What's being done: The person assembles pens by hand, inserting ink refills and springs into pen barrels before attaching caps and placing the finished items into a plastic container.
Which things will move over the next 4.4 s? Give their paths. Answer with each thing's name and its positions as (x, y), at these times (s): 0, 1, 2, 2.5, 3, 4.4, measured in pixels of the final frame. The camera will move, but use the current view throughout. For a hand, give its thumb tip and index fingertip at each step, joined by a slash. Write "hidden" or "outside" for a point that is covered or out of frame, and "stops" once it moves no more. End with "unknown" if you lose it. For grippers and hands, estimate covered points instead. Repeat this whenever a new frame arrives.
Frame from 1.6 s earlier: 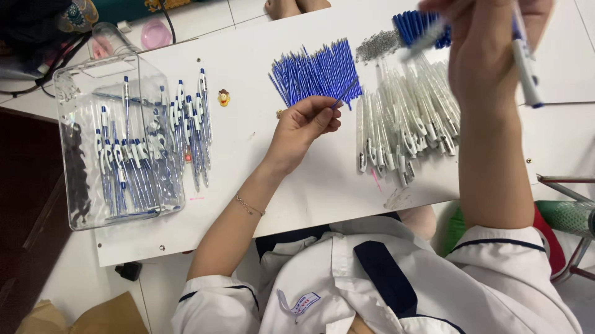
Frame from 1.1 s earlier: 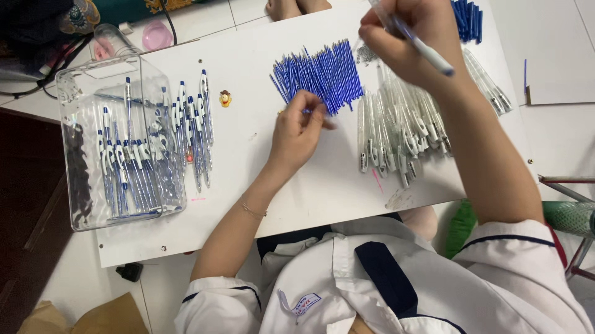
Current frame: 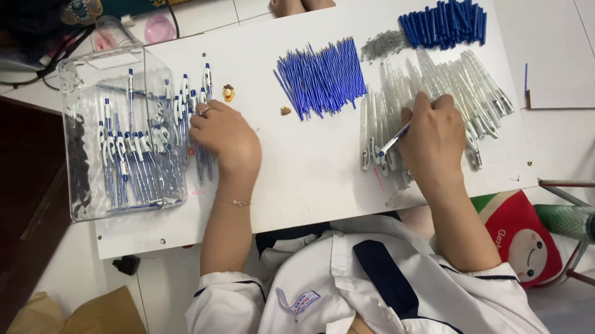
blue and white click pen: (396, 138) (402, 109) (425, 114) (485, 78) (454, 14) (457, 131)
clear-barrel pen with white clip: (207, 95) (334, 79) (360, 83) (368, 104) (363, 102) (365, 96)
blue pen plunger cap: hidden (344, 39) (382, 50) (431, 54) hidden hidden
left hand: (225, 111)/(214, 110) (323, 104)/(334, 120) (336, 114)/(343, 124) (340, 123)/(345, 129) (338, 118)/(352, 120) (333, 109)/(332, 85)
right hand: (411, 111)/(421, 104) (357, 88)/(363, 85) (403, 63)/(380, 42) (468, 31)/(448, 42) (422, 9)/(435, 7) (397, 102)/(403, 90)

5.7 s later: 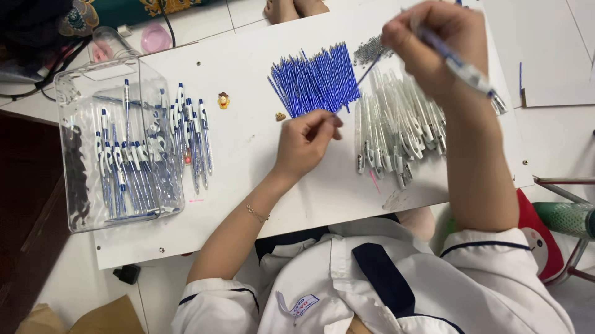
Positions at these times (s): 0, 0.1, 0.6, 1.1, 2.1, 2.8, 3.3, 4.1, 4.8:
blue and white click pen: (449, 56) (440, 34) (371, 52) (406, 120) (356, 123) (371, 97) (367, 105) (384, 93) (394, 90)
clear-barrel pen with white clip: (402, 20) (404, 26) (412, 50) (419, 68) hidden hidden hidden hidden hidden
blue ink refill: (358, 83) (336, 90) hidden hidden hidden hidden hidden hidden hidden
clear-barrel pen with white clip: hidden hidden hidden hidden (191, 127) (297, 100) (310, 103) (325, 112) (325, 107)
blue pen plunger cap: hidden hidden hidden hidden hidden (295, 63) (303, 66) (335, 80) (342, 84)
left hand: (333, 123)/(342, 127) (317, 115)/(320, 129) (287, 109)/(285, 124) (305, 111)/(296, 124) (204, 114)/(203, 110) (299, 96)/(303, 79) (313, 102)/(311, 83) (328, 117)/(334, 97) (327, 112)/(336, 84)
right hand: (382, 27)/(393, 35) (384, 18)/(395, 28) (364, 47)/(396, 47) (411, 101)/(416, 83) (325, 90)/(312, 81) (323, 88)/(324, 79) (317, 101)/(318, 97) (334, 71)/(329, 76) (347, 65)/(346, 73)

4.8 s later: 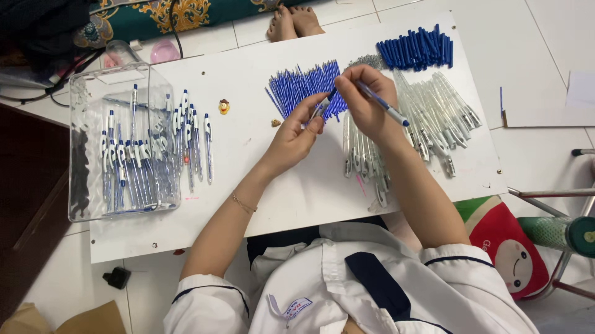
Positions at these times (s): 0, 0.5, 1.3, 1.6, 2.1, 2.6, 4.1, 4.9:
blue and white click pen: (377, 99) (374, 103) (399, 40) (389, 46) (378, 123) (467, 62) (401, 131) (390, 143)
clear-barrel pen with white clip: (317, 113) (316, 112) (312, 133) (324, 135) (328, 96) (380, 45) hidden hidden
clear-barrel pen with white clip: (208, 148) (208, 148) (208, 148) (208, 148) (208, 148) (208, 148) hidden (212, 98)
left hand: (318, 117)/(327, 93) (316, 119)/(325, 96) (317, 108)/(319, 102) (314, 108)/(310, 104) (298, 100)/(302, 94) (316, 111)/(325, 106) (221, 109)/(217, 107) (220, 103)/(205, 98)
right hand: (337, 76)/(336, 83) (332, 83)/(329, 86) (388, 33)/(394, 33) (401, 37)/(394, 38) (337, 118)/(327, 91) outside/(407, 18) (394, 114)/(399, 104) (389, 113)/(397, 103)

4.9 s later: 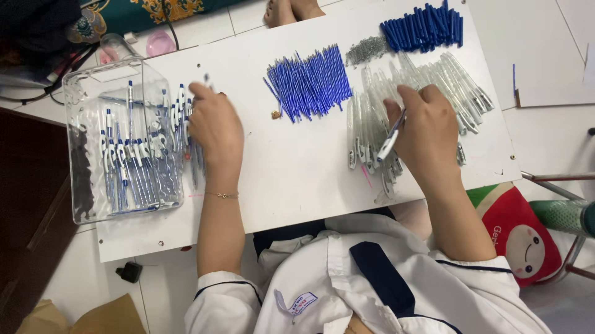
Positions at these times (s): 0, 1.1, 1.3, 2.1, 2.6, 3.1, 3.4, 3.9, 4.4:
blue and white click pen: (393, 135) (367, 141) (401, 105) (402, 43) (402, 15) (411, 73) (508, 20) (381, 9) (347, 35)
clear-barrel pen with white clip: (206, 93) (306, 101) (313, 107) (319, 106) (319, 112) (356, 48) (400, 21) (368, 18) (353, 17)
blue pen plunger cap: (206, 78) (315, 70) (327, 79) hidden hidden hidden hidden hidden hidden
left hand: (215, 97)/(199, 93) (305, 110)/(306, 83) (313, 116)/(320, 95) (321, 112)/(327, 97) (304, 101)/(303, 94) (321, 110)/(330, 99) (321, 110)/(334, 104) (305, 104)/(302, 115) (290, 94)/(278, 116)
right hand: (392, 103)/(401, 92) (321, 102)/(325, 111) (357, 67)/(337, 61) unknown

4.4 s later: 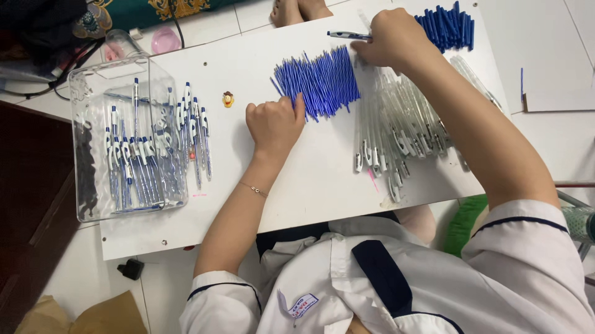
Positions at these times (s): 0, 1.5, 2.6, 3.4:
blue and white click pen: (356, 36) (402, 54) (346, 139) (372, 106)
clear-barrel pen with white clip: hidden (194, 119) (296, 109) (307, 128)
left hand: (298, 95)/(285, 116) (212, 118)/(204, 108) (279, 89)/(287, 87) (308, 103)/(314, 95)
right hand: (358, 44)/(380, 50) (356, 62)/(328, 71) (305, 120)/(305, 125) (317, 97)/(316, 96)

